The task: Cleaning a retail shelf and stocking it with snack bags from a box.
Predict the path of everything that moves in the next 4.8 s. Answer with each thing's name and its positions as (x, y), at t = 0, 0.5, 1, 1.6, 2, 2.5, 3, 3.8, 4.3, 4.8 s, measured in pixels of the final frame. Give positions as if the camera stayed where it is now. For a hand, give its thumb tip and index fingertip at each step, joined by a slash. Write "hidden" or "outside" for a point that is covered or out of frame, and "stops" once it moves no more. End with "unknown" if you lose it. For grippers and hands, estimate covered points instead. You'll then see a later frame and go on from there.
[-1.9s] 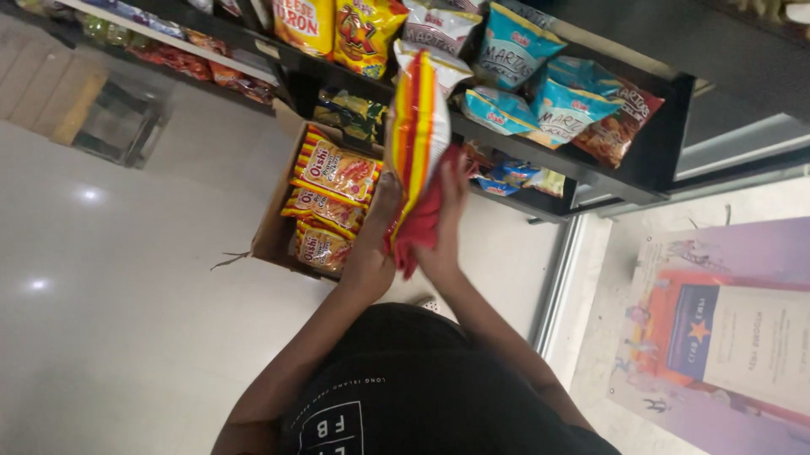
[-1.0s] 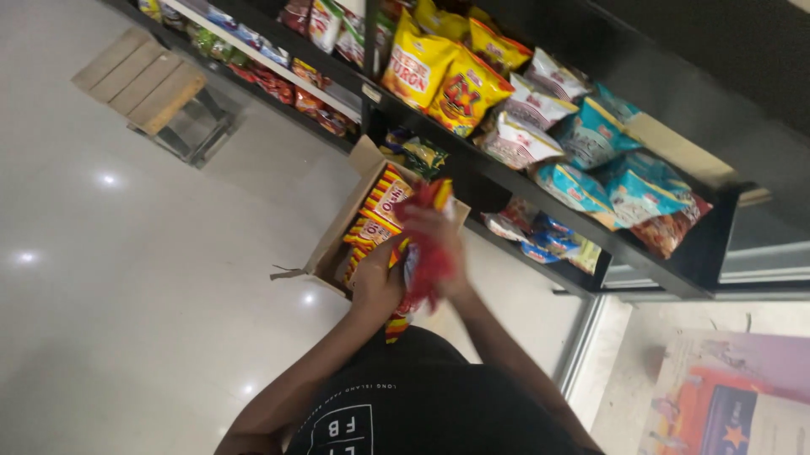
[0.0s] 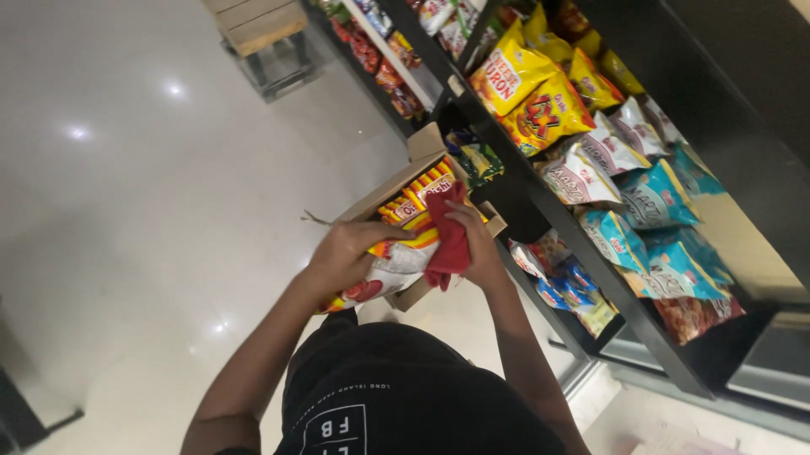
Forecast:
red cloth: (447, 238) (397, 317) (445, 332) (568, 373) (600, 412) (580, 339) (593, 381) outside outside (775, 355)
striped Oishi prawn crackers bag: (390, 262) (344, 328) (386, 328) (498, 318) (490, 331) (485, 290) (518, 293) (557, 439) (588, 370) (693, 261)
left hand: (375, 243)/(404, 238) (362, 326)/(380, 308) (434, 339)/(446, 333) (585, 343)/(574, 298) (603, 316)/(585, 295) (575, 241)/(554, 258) (628, 259)/(603, 277) outside (723, 436)/(719, 364) outside/(809, 211)
right hand: (435, 258)/(446, 215) (389, 350)/(376, 287) (430, 362)/(425, 312) (566, 350)/(572, 367) (597, 404)/(590, 388) (553, 347)/(581, 313) (554, 392)/(570, 358) outside/(642, 427) (725, 427)/(758, 452) (739, 343)/outside

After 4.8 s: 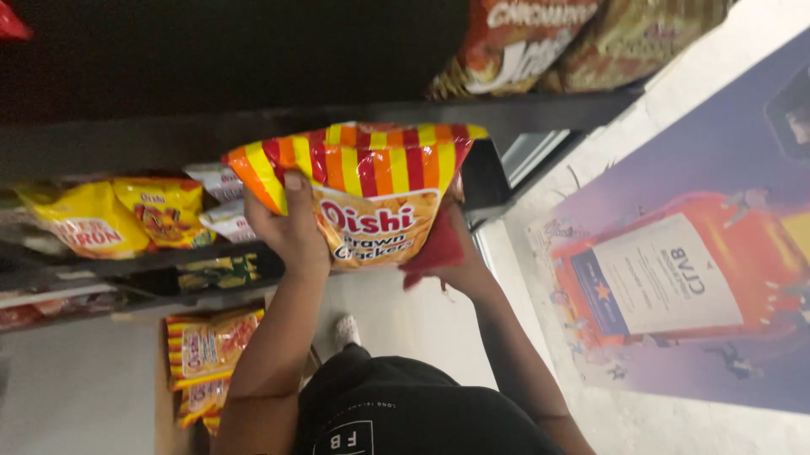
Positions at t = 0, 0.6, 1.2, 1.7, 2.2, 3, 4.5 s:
red cloth: (437, 246) (452, 120) (422, 127) (388, 175) (314, 307) (269, 333) (317, 292)
striped Oishi prawn crackers bag: (367, 196) outside (387, 36) (385, 48) stops
striped Oishi prawn crackers bag: (213, 343) (213, 343) (213, 343) (213, 343) (213, 343) (213, 343) (318, 305)
left hand: (303, 177)/(288, 174) outside (334, 14)/(328, 0) (300, 165)/(296, 157) (305, 412)/(303, 417) (264, 365)/(257, 377) (309, 309)/(306, 318)
right hand: (410, 273)/(433, 194) (435, 109)/(451, 100) (403, 138)/(408, 104) (376, 197)/(371, 150) (313, 313)/(291, 290) (259, 348)/(252, 327) (304, 324)/(302, 260)

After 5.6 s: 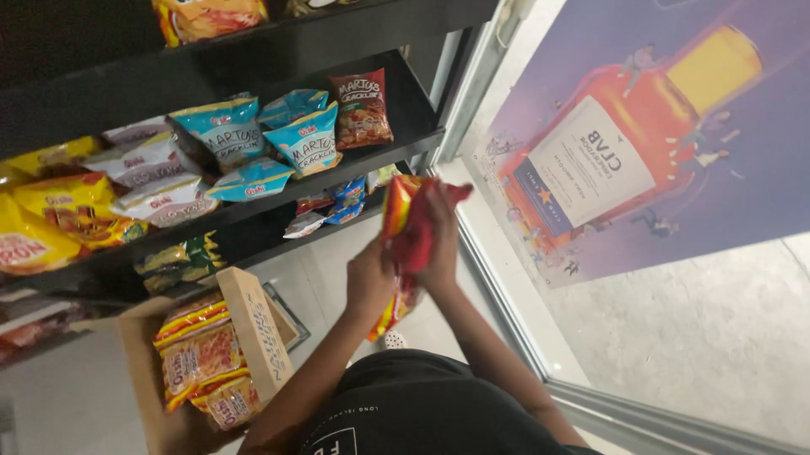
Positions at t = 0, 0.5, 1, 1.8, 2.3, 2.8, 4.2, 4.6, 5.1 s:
red cloth: (420, 230) (421, 280) (464, 293) (521, 283) (589, 301) (551, 264) (361, 272) (333, 363) (326, 297)
striped Oishi prawn crackers bag: (399, 253) (424, 219) (468, 243) (472, 335) (460, 306) (469, 295) (334, 290) (288, 330) (321, 323)
left hand: (389, 243)/(393, 236) (403, 219)/(406, 220) (449, 235)/(454, 241) (476, 318)/(486, 306) (489, 291)/(486, 286) (468, 254)/(469, 279) (255, 278)/(273, 278) (187, 302)/(227, 297) (248, 277)/(269, 247)
right hand: (394, 236)/(423, 195) (393, 306)/(415, 259) (435, 316)/(445, 281) (509, 292)/(529, 263) (586, 282)/(605, 279) (519, 262)/(577, 238) (346, 288)/(327, 232) (302, 368)/(290, 354) (308, 309)/(301, 281)

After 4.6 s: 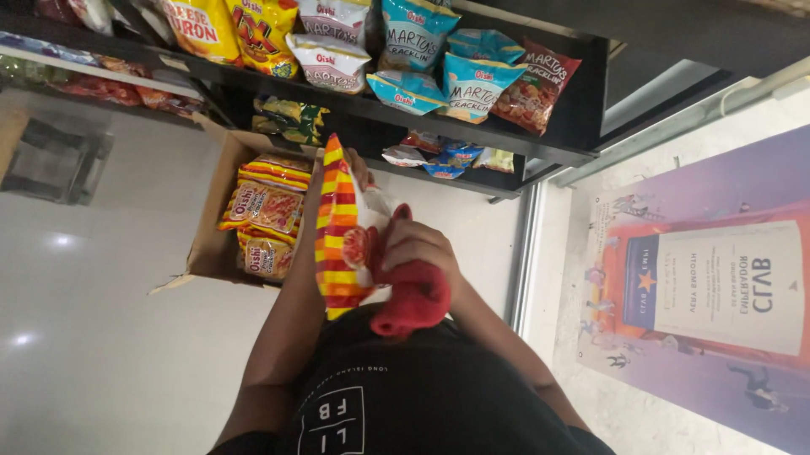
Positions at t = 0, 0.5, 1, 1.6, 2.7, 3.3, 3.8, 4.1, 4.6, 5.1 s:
red cloth: (410, 291) (436, 232) (488, 229) (487, 80) outside outside outside (272, 120) (303, 164) (314, 168)
striped Oishi prawn crackers bag: (351, 234) (375, 246) (425, 264) (288, 68) outside outside outside outside hidden hidden
left hand: (316, 156)/(346, 173) (370, 169)/(398, 155) (433, 189)/(450, 176) outside outside outside (298, 75)/(288, 69) (294, 246)/(293, 254) (281, 239)/(269, 248) (285, 207)/(270, 232)
right hand: (384, 277)/(380, 257) (415, 231)/(424, 203) (456, 214)/(449, 188) (490, 55)/(491, 33) outside outside outside (260, 103)/(268, 100) (291, 151)/(297, 147) (300, 150)/(312, 155)

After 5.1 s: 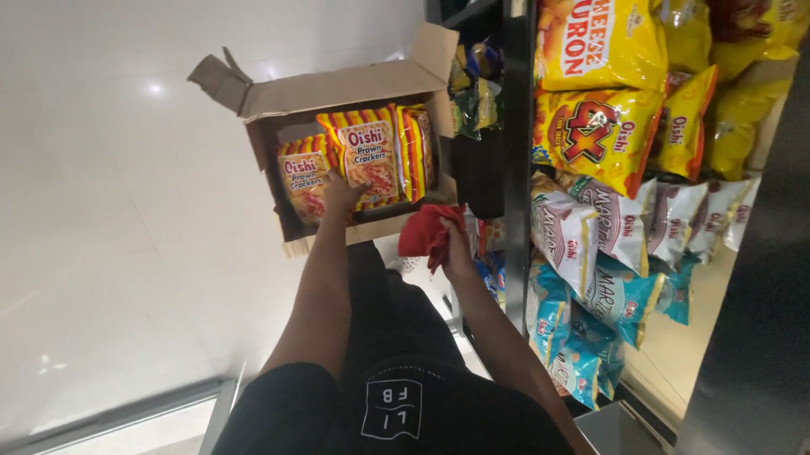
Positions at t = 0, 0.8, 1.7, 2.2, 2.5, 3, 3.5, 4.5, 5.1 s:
red cloth: (429, 234) (442, 202) (317, 435) outside outside outside outside outside outside
striped Oishi prawn crackers bag: (367, 155) (399, 202) (315, 421) outside outside outside outside outside outside
left hand: (370, 187)/(333, 171) (397, 248)/(359, 218) (289, 403)/(244, 374) outside outside outside outside outside outside
right hand: (444, 213)/(442, 223) (433, 192)/(433, 178) (329, 450)/(278, 453) outside outside outside outside outside outside

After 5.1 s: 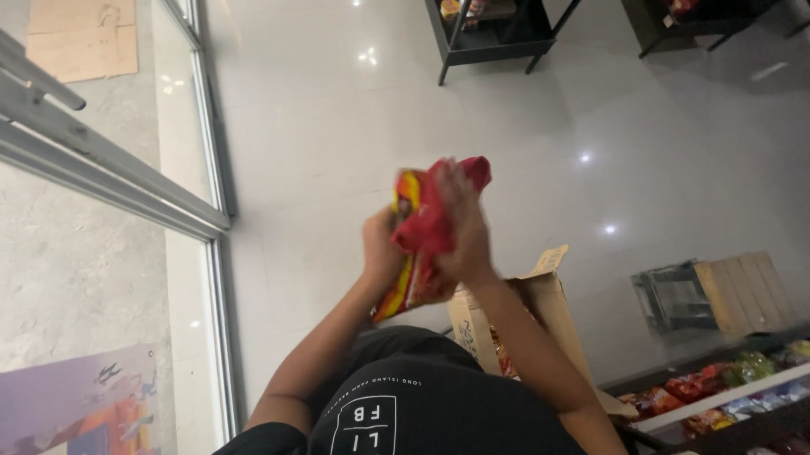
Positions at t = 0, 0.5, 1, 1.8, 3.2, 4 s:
red cloth: (437, 212) (486, 197) (475, 210) (468, 225) (425, 231) (391, 285)
striped Oishi prawn crackers bag: (418, 253) (432, 255) (420, 262) (423, 280) (384, 248) (327, 228)
left hand: (412, 208)/(405, 229) (414, 221)/(407, 245) (379, 219)/(390, 233) (444, 258)/(416, 197) (368, 202)/(370, 209) (289, 205)/(297, 201)
right hand: (416, 227)/(434, 179) (468, 194)/(495, 170) (468, 191)/(468, 186) (458, 206)/(464, 209) (407, 246)/(418, 210) (372, 300)/(372, 250)

